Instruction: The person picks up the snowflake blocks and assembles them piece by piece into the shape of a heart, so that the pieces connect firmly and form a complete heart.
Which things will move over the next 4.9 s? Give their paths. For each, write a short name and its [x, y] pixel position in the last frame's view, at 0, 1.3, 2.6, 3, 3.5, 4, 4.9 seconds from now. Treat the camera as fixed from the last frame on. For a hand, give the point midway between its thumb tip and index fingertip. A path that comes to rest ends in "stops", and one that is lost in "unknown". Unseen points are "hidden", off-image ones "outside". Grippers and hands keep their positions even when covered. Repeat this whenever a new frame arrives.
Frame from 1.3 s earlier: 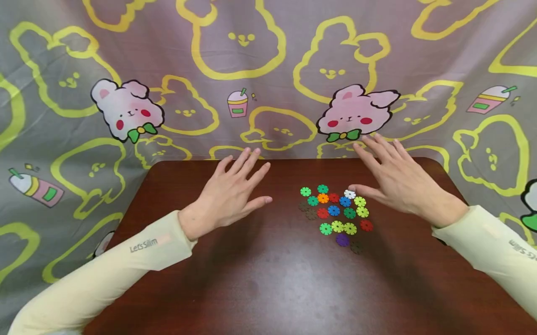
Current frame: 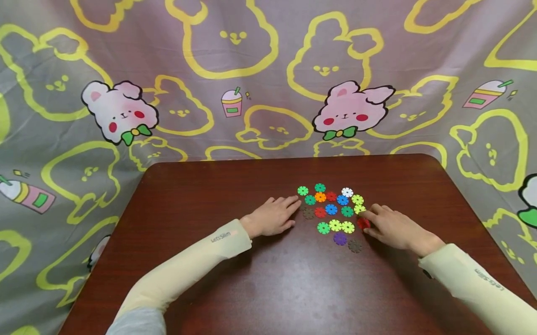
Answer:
brown snowflake block: [300, 206] [292, 215] [262, 198] [259, 190] [265, 190] [266, 188] [269, 189]
red snowflake block: [363, 222] [362, 223] [351, 209] [340, 193] [306, 188] [286, 190] [281, 189]
left hand: [297, 214] [291, 219] [268, 200] [263, 190] [266, 189] [266, 187] [270, 187]
right hand: [363, 225] [362, 228] [353, 213] [340, 197] [310, 194] [291, 193] [286, 193]

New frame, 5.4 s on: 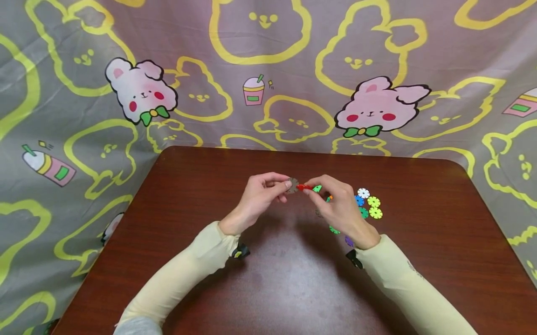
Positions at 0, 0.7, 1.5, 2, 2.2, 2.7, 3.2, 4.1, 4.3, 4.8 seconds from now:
red snowflake block: [303, 187] [303, 190] [304, 189] [303, 189] [302, 188] [293, 189] [292, 195] [295, 201] stops
left hand: [291, 183] [293, 186] [294, 188] [296, 190] [293, 188] [284, 187] [286, 190] stops
right hand: [304, 191] [304, 194] [304, 194] [303, 193] [306, 193] [329, 193] [333, 212] [335, 212] [336, 212] [336, 206]

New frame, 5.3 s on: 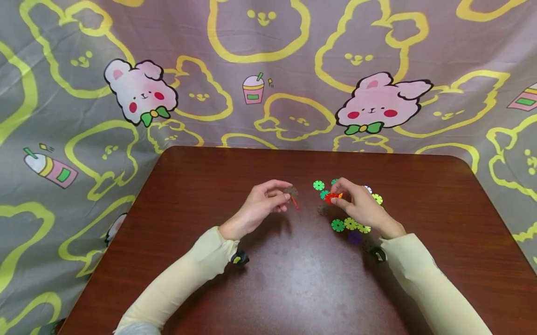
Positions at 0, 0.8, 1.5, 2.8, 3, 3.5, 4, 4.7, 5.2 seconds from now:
brown snowflake block: [291, 193] [294, 194] [296, 197] [296, 201] [296, 200] [300, 207] [299, 210] [295, 208] [294, 206]
red snowflake block: [294, 203] [297, 205] [296, 207] [297, 212] [298, 212] [307, 213] [309, 214] [306, 207] [304, 206]
red snowflake block: [331, 197] [318, 193] [311, 195] [305, 199] [305, 199] [305, 198] [301, 201] [291, 199] [291, 197]
left hand: [290, 193] [292, 195] [294, 195] [295, 200] [295, 200] [300, 207] [303, 210] [299, 211] [297, 209]
right hand: [332, 199] [319, 195] [313, 197] [306, 203] [305, 203] [304, 199] [299, 200] [321, 195] [322, 210]

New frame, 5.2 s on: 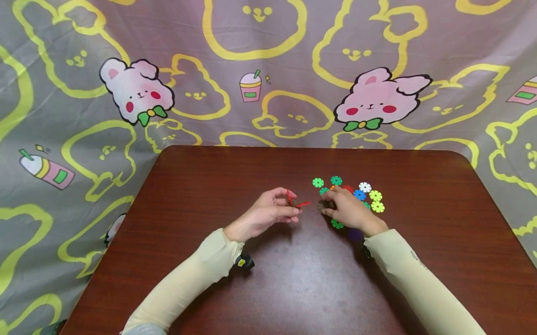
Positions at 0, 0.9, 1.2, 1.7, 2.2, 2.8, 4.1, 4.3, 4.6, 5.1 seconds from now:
brown snowflake block: [323, 206] [323, 204] [320, 194] [317, 192] [316, 194] [313, 194] [312, 196] [312, 196] [310, 195] [307, 195]
left hand: [297, 206] [295, 199] [295, 195] [295, 195] [297, 195] [297, 194] [302, 198] [303, 199] [301, 202] [300, 205]
right hand: [321, 207] [322, 201] [319, 194] [316, 191] [314, 192] [312, 195] [311, 190] [318, 187] [333, 186] [344, 203]

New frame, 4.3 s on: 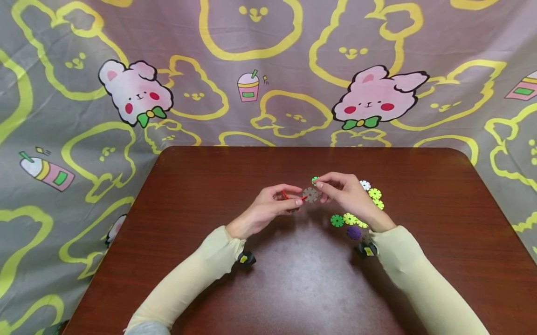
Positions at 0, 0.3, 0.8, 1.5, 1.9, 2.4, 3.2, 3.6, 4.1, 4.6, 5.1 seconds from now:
brown snowflake block: [310, 195] [308, 194] [305, 194] [302, 194] [301, 192] stops
blue snowflake block: hidden [346, 201] [345, 201] [345, 202] [344, 200] [336, 192] [325, 189] [318, 191] [312, 191] [309, 191] [308, 192]
right hand: [316, 186] [331, 184] [342, 201] [344, 203] [342, 202] [334, 195] [322, 191] [318, 193] [313, 195] stops

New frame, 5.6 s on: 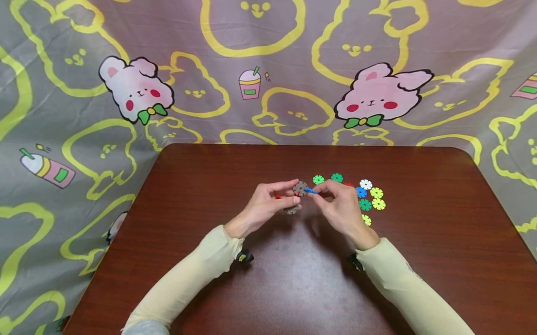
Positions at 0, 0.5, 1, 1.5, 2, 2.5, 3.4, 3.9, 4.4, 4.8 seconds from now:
brown snowflake block: [300, 188] [298, 190] [294, 189] [289, 187] [289, 190] [291, 191] [290, 191] [290, 190] stops
blue snowflake block: [310, 191] [308, 192] [304, 191] [299, 189] [300, 192] [301, 193] [301, 192] [300, 191] stops
orange snowflake block: [337, 189] [337, 189] [337, 189] [337, 189] [336, 188] [336, 191] [338, 198] [337, 193] [326, 192] [319, 192]
right hand: [310, 196] [309, 197] [316, 190] [343, 177] [338, 190] [337, 192] [340, 201] [338, 193] [328, 191] [321, 191]

